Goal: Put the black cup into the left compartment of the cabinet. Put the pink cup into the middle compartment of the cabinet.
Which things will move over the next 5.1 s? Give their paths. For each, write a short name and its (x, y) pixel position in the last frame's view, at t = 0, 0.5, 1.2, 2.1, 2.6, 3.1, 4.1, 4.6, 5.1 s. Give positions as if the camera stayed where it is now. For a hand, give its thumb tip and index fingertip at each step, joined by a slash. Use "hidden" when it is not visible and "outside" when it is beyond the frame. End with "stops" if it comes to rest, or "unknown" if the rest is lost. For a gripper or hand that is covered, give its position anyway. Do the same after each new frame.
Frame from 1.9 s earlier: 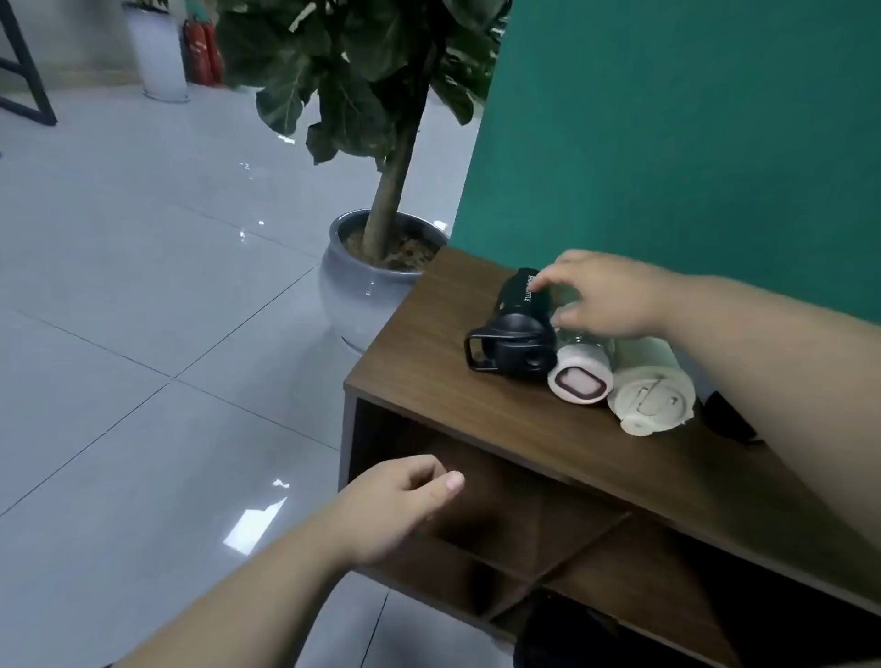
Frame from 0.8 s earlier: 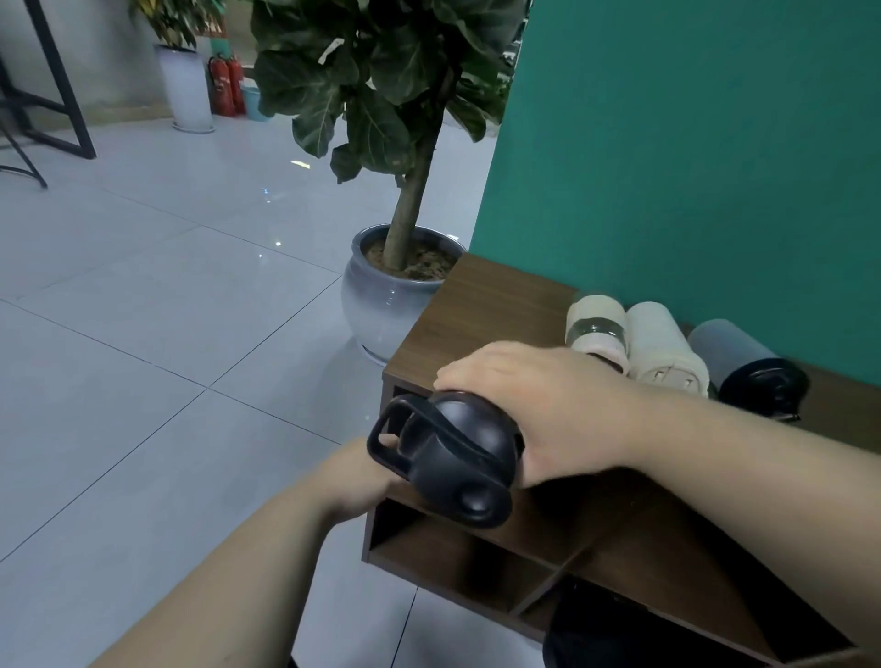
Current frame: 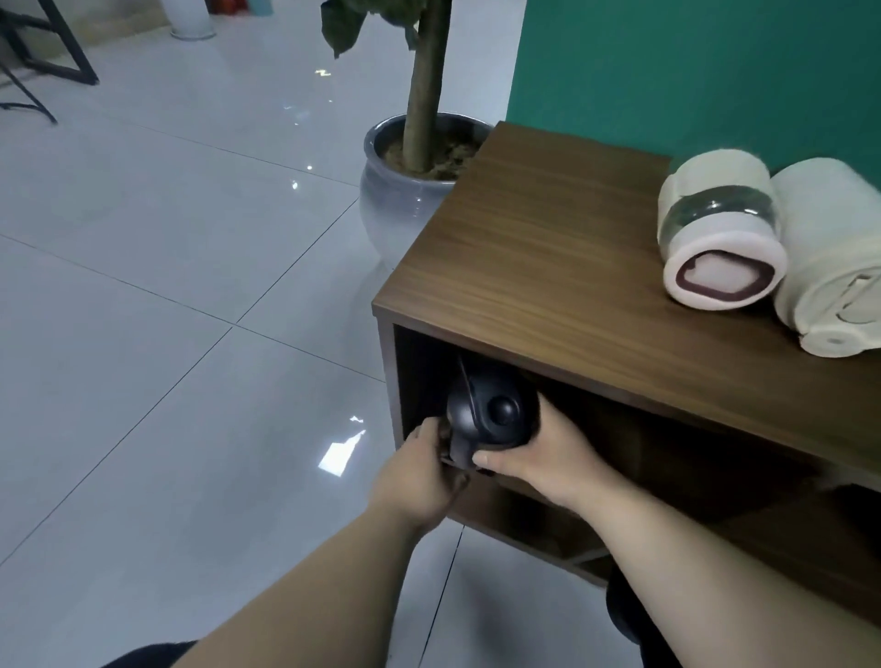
glass cup with pink lid: (720, 229) (720, 229) (720, 229) (720, 229) (720, 229) (720, 229) (729, 405) (606, 500) (593, 456)
left hand: (472, 470)/(452, 442) (470, 459)/(445, 431) (461, 454)/(446, 430) (450, 454)/(447, 427) (453, 482)/(443, 455) (552, 500)/(545, 485) (556, 533)/(542, 442) (602, 569)/(566, 494) (577, 491)/(550, 446)
right hand: (478, 471)/(489, 402) (471, 457)/(480, 396) (461, 452)/(485, 404) (448, 455)/(498, 418) (516, 497)/(538, 423) (716, 373)/(742, 320) (828, 383)/outside (599, 509)/(635, 427) (587, 463)/(618, 419)

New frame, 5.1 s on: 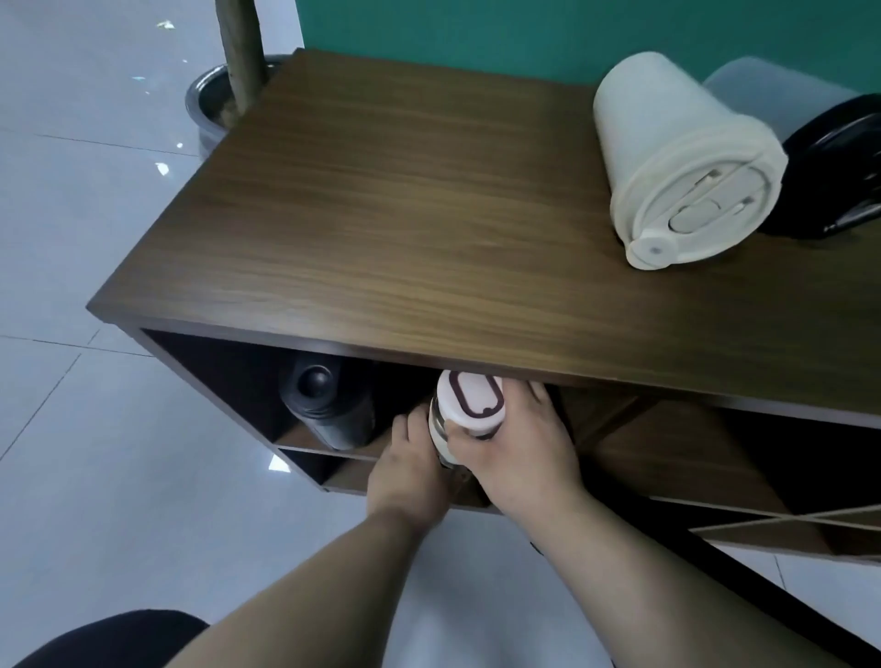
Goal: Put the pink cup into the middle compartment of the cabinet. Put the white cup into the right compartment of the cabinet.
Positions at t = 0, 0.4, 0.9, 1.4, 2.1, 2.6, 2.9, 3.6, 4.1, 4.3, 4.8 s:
white lidded tumbler: (684, 160) (684, 160) (684, 160) (684, 160) (684, 160) (667, 128) (681, 156) (694, 496) (649, 439) (657, 439) (672, 446)
left hand: (458, 451)/(432, 410) (452, 458)/(432, 422) (450, 457)/(439, 407) (458, 470)/(433, 401) (563, 526)/(543, 452) (558, 462)/(550, 433) (557, 483)/(548, 451) (669, 603)/(622, 488) (659, 481)/(630, 441) (660, 492)/(630, 430) (626, 489)/(589, 449)
right hand: (448, 426)/(478, 371) (445, 424)/(490, 373) (432, 425)/(500, 376) (433, 461)/(525, 365) (738, 366)/(799, 304) (612, 121)/(752, 174) (757, 146)/outside (746, 522)/(790, 402) (658, 462)/(688, 394) (654, 471)/(692, 390) (675, 491)/(708, 418)

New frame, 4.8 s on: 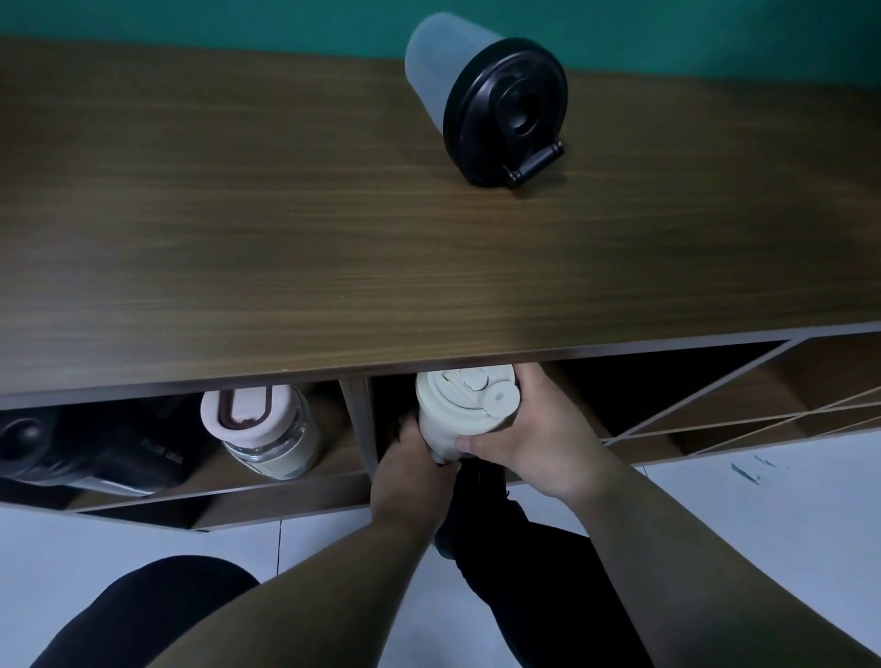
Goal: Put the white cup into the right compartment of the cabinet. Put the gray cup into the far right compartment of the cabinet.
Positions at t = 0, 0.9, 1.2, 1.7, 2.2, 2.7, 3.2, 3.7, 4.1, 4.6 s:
gray shaker cup with black lid: (486, 99) (486, 99) (486, 99) (486, 99) (486, 99) (460, 79) (535, 135) (764, 529) (606, 424) (589, 395)
left hand: (457, 455)/(423, 424) (436, 442)/(418, 408) (441, 443)/(421, 402) (440, 505)/(419, 433) (440, 445)/(458, 439) (375, 288)/(385, 262) (378, 345)/(393, 360) (653, 588)/(591, 410) (601, 488)/(590, 426) (590, 433)/(560, 391)
right hand: (454, 454)/(474, 376) (431, 427)/(495, 362) (432, 432)/(497, 360) (517, 461)/(537, 367) (557, 241)/(596, 169) (431, 28)/(607, 56) (559, 102)/(674, 78) (804, 603)/(776, 399) (596, 483)/(652, 345) (570, 426)/(602, 346)

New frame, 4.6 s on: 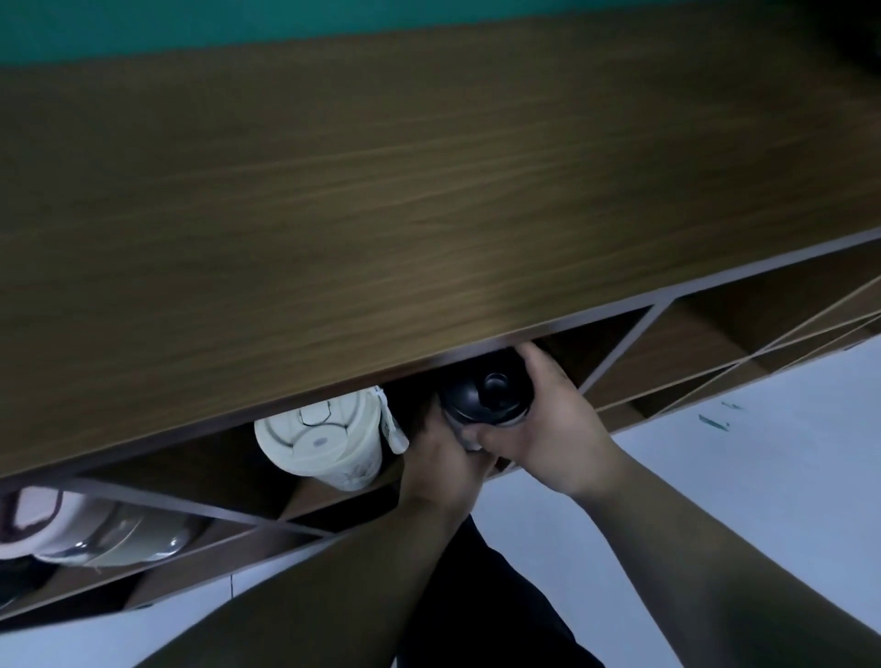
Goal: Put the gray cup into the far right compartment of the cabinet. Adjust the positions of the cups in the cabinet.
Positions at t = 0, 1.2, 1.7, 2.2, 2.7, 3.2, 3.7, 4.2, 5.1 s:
glass cup with pink lid: (90, 528) (90, 528) (90, 528) (90, 528) (90, 528) (90, 528) (90, 528) (90, 528) (50, 521)
left hand: (504, 433)/(469, 390) (491, 439)/(453, 398) (502, 454)/(453, 392) (387, 590)/(376, 560) (349, 490)/(291, 413) (344, 464)/(305, 395) (343, 469)/(308, 399) (304, 598)/(297, 526) (124, 562)/(99, 494)
right hand: (462, 438)/(492, 336) (478, 417)/(508, 338) (494, 463)/(536, 351) (362, 501)/(395, 370) (263, 505)/(308, 392) (288, 478)/(318, 390) (301, 474)/(313, 395) (217, 555)/(255, 459) outside

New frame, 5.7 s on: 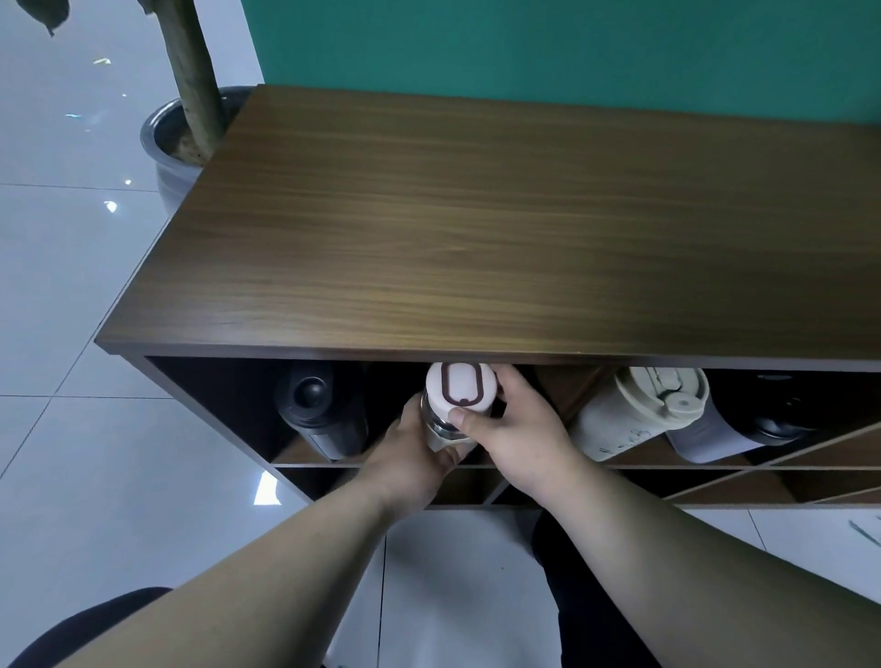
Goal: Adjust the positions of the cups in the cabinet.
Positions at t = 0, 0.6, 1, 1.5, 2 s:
glass cup with pink lid: (458, 404) (432, 403) stops
left hand: (477, 445)/(440, 399) (443, 479)/(434, 473) (354, 457)/(299, 444) (353, 435)/(314, 400) (352, 443)/(309, 401)
right hand: (452, 417)/(460, 382) (412, 456)/(406, 372) (307, 439)/(334, 362) (318, 429)/(330, 378) (332, 432)/(331, 381)

